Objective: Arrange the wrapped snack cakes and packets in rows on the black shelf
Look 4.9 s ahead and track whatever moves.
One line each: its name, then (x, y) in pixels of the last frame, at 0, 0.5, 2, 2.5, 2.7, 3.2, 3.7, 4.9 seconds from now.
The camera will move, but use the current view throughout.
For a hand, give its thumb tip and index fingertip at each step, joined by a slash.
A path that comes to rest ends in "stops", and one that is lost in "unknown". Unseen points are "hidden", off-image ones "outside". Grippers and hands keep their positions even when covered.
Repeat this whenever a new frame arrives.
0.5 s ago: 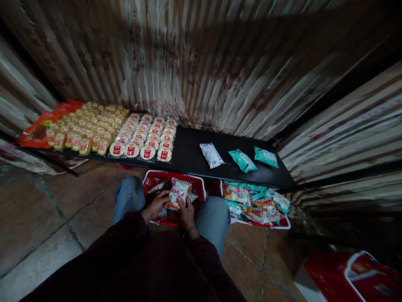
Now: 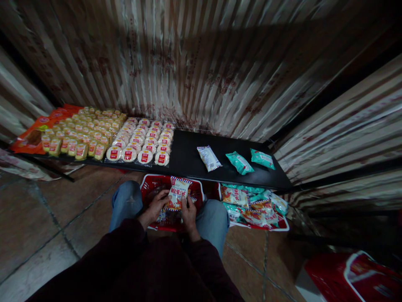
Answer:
white and orange snack packet with striped ends: (178, 194) (179, 186) (182, 165) (183, 159) (182, 156) (184, 151) (185, 147) (186, 138)
left hand: (172, 197)/(171, 194) (172, 189)/(169, 186) (175, 173)/(176, 166) (176, 167)/(177, 161) (176, 166)/(176, 159) (179, 164)/(179, 154) (182, 161)/(180, 149) (183, 152)/(183, 141)
right hand: (183, 199)/(181, 196) (184, 190)/(181, 189) (187, 171)/(188, 169) (188, 164)/(189, 162) (189, 162)/(189, 159) (190, 157)/(190, 156) (191, 153)/(190, 152) (192, 144)/(190, 142)

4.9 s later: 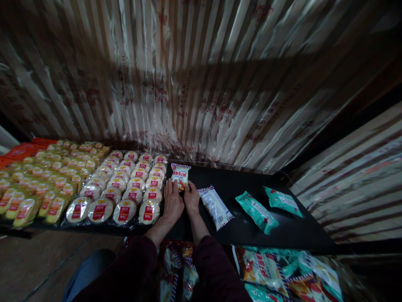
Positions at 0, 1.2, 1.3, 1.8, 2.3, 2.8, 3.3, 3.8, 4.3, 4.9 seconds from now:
white and orange snack packet with striped ends: (180, 178) (178, 168) (178, 167) (178, 165) (176, 164) (177, 164) (174, 167) stops
white and orange snack packet with striped ends: (168, 287) (168, 287) (168, 287) (168, 287) (168, 287) (168, 287) (168, 287) (168, 287) (168, 287) (161, 280)
left hand: (177, 197)/(176, 181) (177, 184)/(175, 172) (177, 182)/(175, 171) (177, 179)/(176, 170) (176, 179)/(176, 171) (176, 178)/(176, 170) (177, 187)/(179, 181) (176, 225)/(182, 215) (174, 243)/(178, 229) (161, 301)/(164, 273)
right hand: (188, 185)/(186, 181) (186, 174)/(185, 171) (186, 174)/(185, 170) (182, 171)/(184, 166) (180, 171)/(184, 165) (179, 171)/(180, 167) (184, 182)/(185, 175) (183, 217)/(178, 207) (179, 233)/(173, 221) (169, 290)/(164, 269)

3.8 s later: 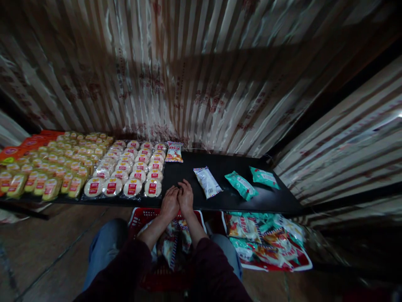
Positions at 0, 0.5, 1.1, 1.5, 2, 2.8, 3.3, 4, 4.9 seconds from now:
white and orange snack packet with striped ends: (168, 250) (168, 250) (166, 243) (165, 251) (162, 249) (163, 243) (166, 245) (170, 241) (167, 247)
left hand: (176, 196)/(181, 190) (175, 209)/(178, 199) (166, 252)/(168, 235) (164, 249)/(162, 244) (155, 239)/(161, 241) (156, 241)/(163, 241) (161, 245)/(163, 243) (162, 251)/(164, 241) (162, 249)/(162, 234)
right hand: (182, 191)/(177, 184) (179, 202)/(174, 194) (172, 244)/(167, 231) (174, 241)/(172, 233) (169, 245)/(168, 238) (172, 247)/(172, 239) (172, 246)/(176, 230) (178, 244)/(180, 234) unknown

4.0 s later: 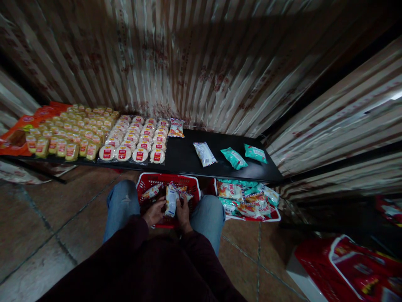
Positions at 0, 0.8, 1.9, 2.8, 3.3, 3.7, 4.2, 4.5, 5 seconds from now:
white and orange snack packet with striped ends: (171, 201) (168, 205) (167, 206) (169, 197) (172, 203) (172, 206) (169, 195) (165, 197) (161, 200)
left hand: (166, 203)/(167, 198) (166, 201)/(165, 194) (164, 199)/(163, 195) (160, 196)/(160, 196) (168, 205)/(168, 204) (165, 200)/(167, 202) (165, 200)/(164, 196) (162, 194)/(163, 194) (157, 194)/(156, 196)

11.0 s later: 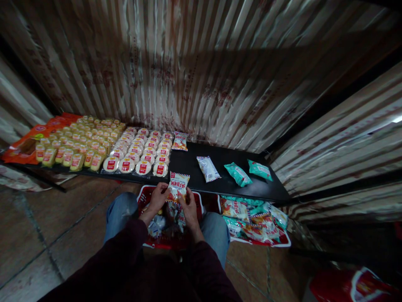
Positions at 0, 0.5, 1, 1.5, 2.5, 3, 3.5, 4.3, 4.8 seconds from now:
white and orange snack packet with striped ends: (177, 187) (178, 182) (180, 176) (181, 171) (183, 156) (183, 153) (182, 150) stops
left hand: (170, 189)/(168, 188) (171, 184)/(169, 183) (172, 180)/(173, 177) (173, 176)/(175, 171) (178, 166)/(178, 160) (180, 163)/(179, 156) (180, 157)/(179, 152) stops
right hand: (181, 196)/(187, 187) (181, 191)/(187, 182) (182, 183)/(187, 176) (184, 178)/(187, 173) (184, 165)/(187, 160) (184, 160)/(187, 156) (184, 156)/(187, 152) (186, 153)/(188, 150) (186, 150)/(186, 147)

